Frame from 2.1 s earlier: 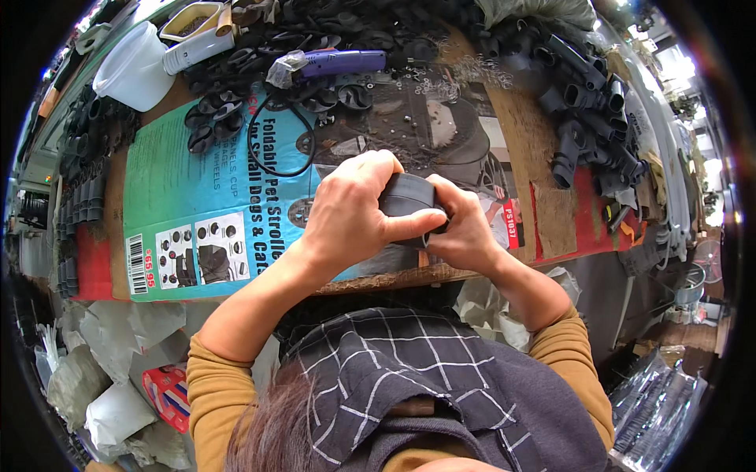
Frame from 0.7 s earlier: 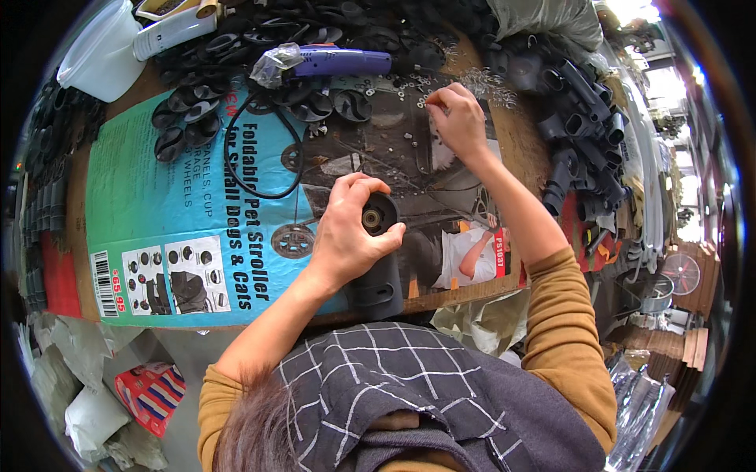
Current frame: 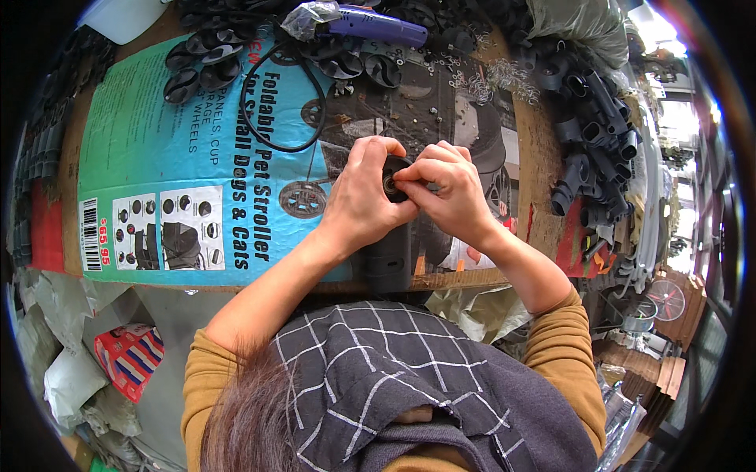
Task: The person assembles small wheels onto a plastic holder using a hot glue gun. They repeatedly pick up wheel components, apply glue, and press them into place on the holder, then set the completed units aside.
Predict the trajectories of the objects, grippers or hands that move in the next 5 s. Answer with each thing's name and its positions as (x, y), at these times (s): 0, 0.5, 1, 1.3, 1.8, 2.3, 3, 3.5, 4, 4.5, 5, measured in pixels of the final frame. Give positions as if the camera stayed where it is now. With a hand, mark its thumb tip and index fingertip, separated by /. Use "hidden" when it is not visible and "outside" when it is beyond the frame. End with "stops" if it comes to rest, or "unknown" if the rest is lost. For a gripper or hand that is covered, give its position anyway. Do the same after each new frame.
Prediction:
purple electric screwdriver: (372, 27) (372, 27) (372, 27) (370, 26) (493, 55) (585, 179) (566, 206) (550, 199) (537, 191) (383, 35) (398, 44)
dark gray plastic joint housing: (389, 236) (391, 227) (394, 233) (394, 234) (395, 235) (394, 236) (394, 241) (395, 234) (391, 239) (386, 232) (631, 108)
left hand: (407, 197)/(396, 150) (420, 197)/(395, 153) (414, 192)/(405, 169) (412, 192)/(404, 185) (415, 190)/(405, 184) (413, 189)/(403, 183) (407, 192)/(403, 178) (407, 190)/(407, 149) (411, 191)/(404, 154) (394, 177)/(389, 154) (449, 102)/(430, 65)
right hand: (404, 185)/(404, 181) (453, 73)/(463, 75) (417, 176)/(417, 174) (401, 56)/(405, 27) (450, 87)/(495, 45) (607, 186)/(556, 135) (565, 239)/(550, 127) (545, 245)/(518, 110) (496, 241)/(479, 102) (383, 58)/(411, 23) (616, 108)/(625, 123)

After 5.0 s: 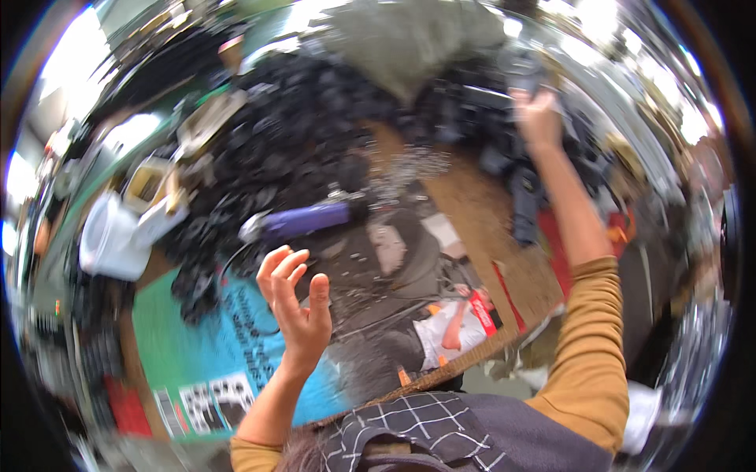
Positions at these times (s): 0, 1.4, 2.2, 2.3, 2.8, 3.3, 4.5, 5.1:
dark gray plastic joint housing: hidden (170, 371) (333, 358) (334, 361) (333, 367) (333, 367) (333, 367) (347, 359)
metal coil spring: hidden hidden (381, 180) (389, 176) (344, 235) (333, 258) (330, 298) (327, 322)
left hand: (324, 274)/(303, 252) (180, 390)/(157, 375) (333, 334)/(302, 312) (335, 326)/(312, 304) (352, 238)/(339, 217) (324, 246)/(328, 229) (345, 312)/(323, 282) (362, 335)/(318, 302)
right hand: (514, 94)/(536, 96) (314, 311)/(289, 311) (387, 166)/(389, 161) (396, 162)/(397, 160) (358, 212)/(356, 215) (348, 258)/(347, 239) (344, 299)/(332, 279) (340, 326)/(324, 308)

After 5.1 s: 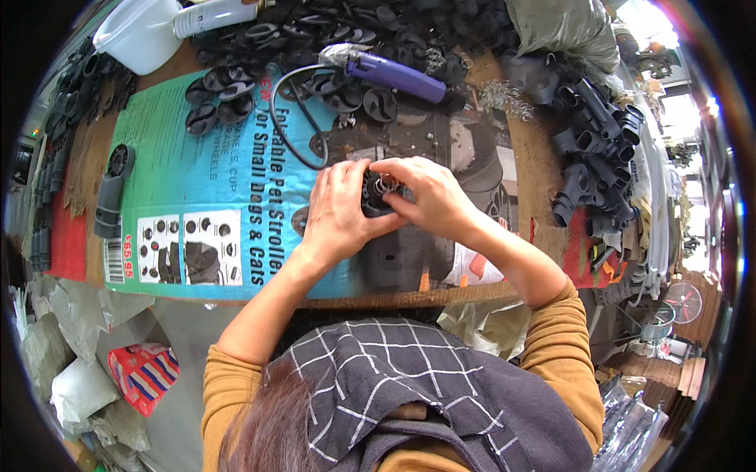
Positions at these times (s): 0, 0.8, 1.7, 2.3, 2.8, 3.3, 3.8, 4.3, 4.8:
dark gray plastic joint housing: (383, 236) (390, 223) (388, 232) (387, 236) (389, 241) (400, 254) (416, 244) (394, 224) (397, 259)
round dark plastic joint cap: hidden (465, 32) (445, 182) (393, 181) (390, 191) (404, 204) (432, 245) hidden hidden
left hand: (396, 219)/(366, 163) (403, 237)/(374, 174) (406, 205)/(374, 150) (392, 216)/(368, 165) (380, 212)/(369, 180) (410, 181)/(393, 188) (417, 263)/(416, 202) (412, 215)/(385, 173) (409, 231)/(395, 187)
right hand: (386, 197)/(379, 170) (458, 31)/(472, 30) (442, 203)/(454, 178) (400, 193)/(396, 164) (392, 209)/(389, 180) (402, 213)/(413, 173) (420, 269)/(428, 233) (390, 246)/(396, 222) (404, 210)/(395, 204)

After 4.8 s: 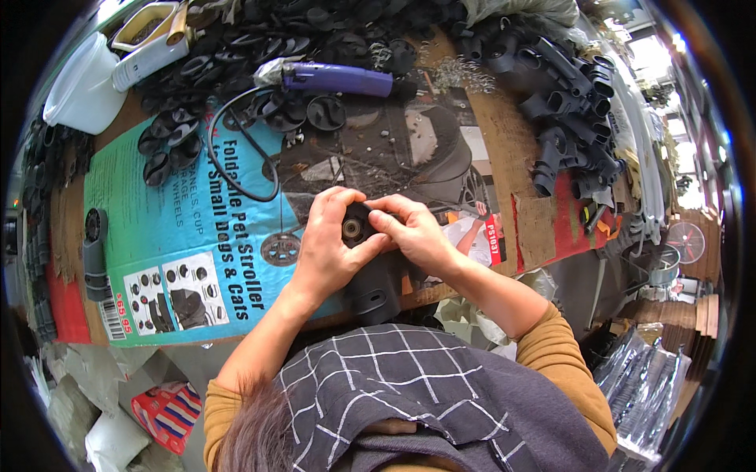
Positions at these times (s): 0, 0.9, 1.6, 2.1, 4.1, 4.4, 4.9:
purple electric screwdriver: (338, 79) (338, 79) (338, 79) (328, 80) (451, 109) (516, 180) (506, 178)
dark gray plastic joint housing: (370, 271) (351, 276) (355, 269) (356, 265) (347, 291) stops
left hand: (380, 237)/(356, 196) (378, 233)/(350, 191) (383, 237)/(352, 196) (384, 240)/(352, 199) (383, 223)/(368, 220) stops
right hand: (371, 217)/(362, 211) (368, 224)/(369, 219) (369, 143)/(371, 139) (350, 104)/(337, 98) (396, 117)/(435, 76) (556, 178)/(481, 130) (532, 186)/(487, 109)

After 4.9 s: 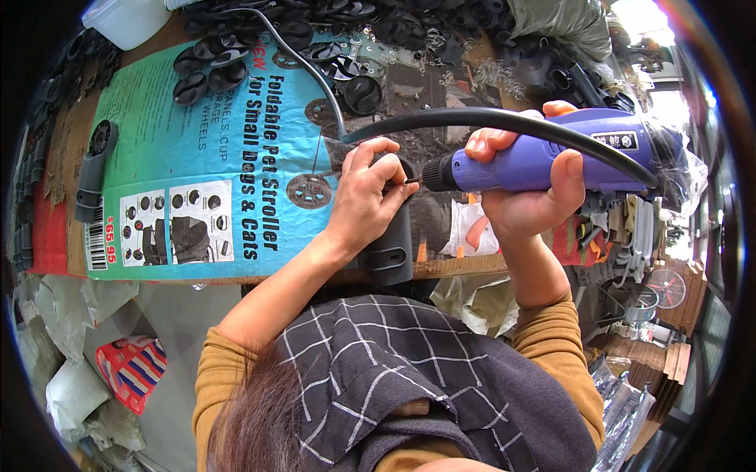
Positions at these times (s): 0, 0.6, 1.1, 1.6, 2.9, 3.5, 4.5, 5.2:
purple electric screwdriver: (555, 153) (547, 175) (522, 179) (525, 172) (364, 36) stops
dark gray plastic joint housing: (391, 234) (392, 234) (393, 235) (390, 236) (555, 170) stops
dark gray plastic joint housing: (94, 170) (94, 170) (94, 170) (94, 170) (98, 158) (336, 192) (402, 207) (404, 207)
left hand: (407, 188)/(395, 185) (404, 192)/(395, 179) (397, 189)/(396, 152) (405, 188)/(399, 155) (105, 179)/(80, 153) (351, 214)/(303, 121) (404, 201)/(382, 142) (406, 192)/(388, 137)
right hand: (581, 158)/(546, 99) (539, 188)/(514, 105) (522, 247)/(496, 117) (504, 216)/(479, 107) (520, 152)/(546, 138) (428, 39)/(438, 35) (463, 45)/(467, 45) (407, 169)/(400, 144)

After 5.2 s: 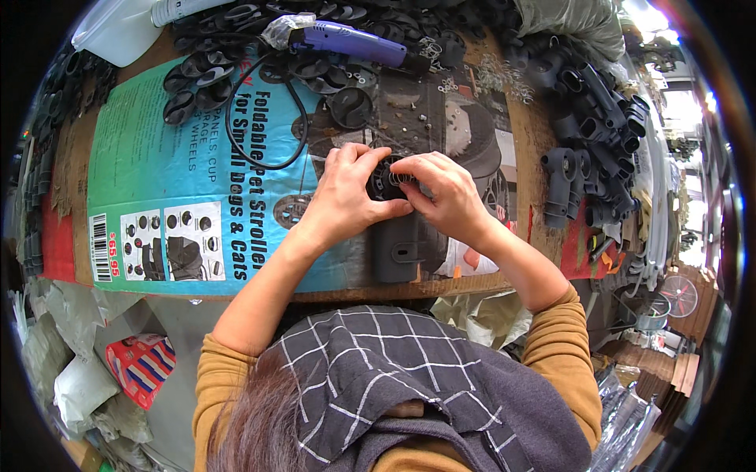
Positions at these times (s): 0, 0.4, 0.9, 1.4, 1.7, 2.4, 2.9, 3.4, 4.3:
round dark plastic joint cap: hidden hidden (490, 56) (463, 69) (441, 129) (453, 167) (406, 176) (399, 180) (418, 190)
left hand: (400, 208)/(383, 150) (391, 223)/(378, 163) (409, 182)/(388, 133) (389, 186)/(379, 146) (423, 189)/(394, 112) (387, 222)/(367, 155) (389, 215)/(368, 160) (387, 215)/(369, 164) (417, 175)/(397, 177)
right hand: (401, 185)/(392, 160) (481, 76)/(490, 76) (513, 71)/(516, 73) (451, 72)/(473, 56) (481, 101)/(438, 109) (455, 183)/(471, 161) (419, 191)/(413, 160) (416, 197)/(407, 166) (408, 203)/(429, 159)

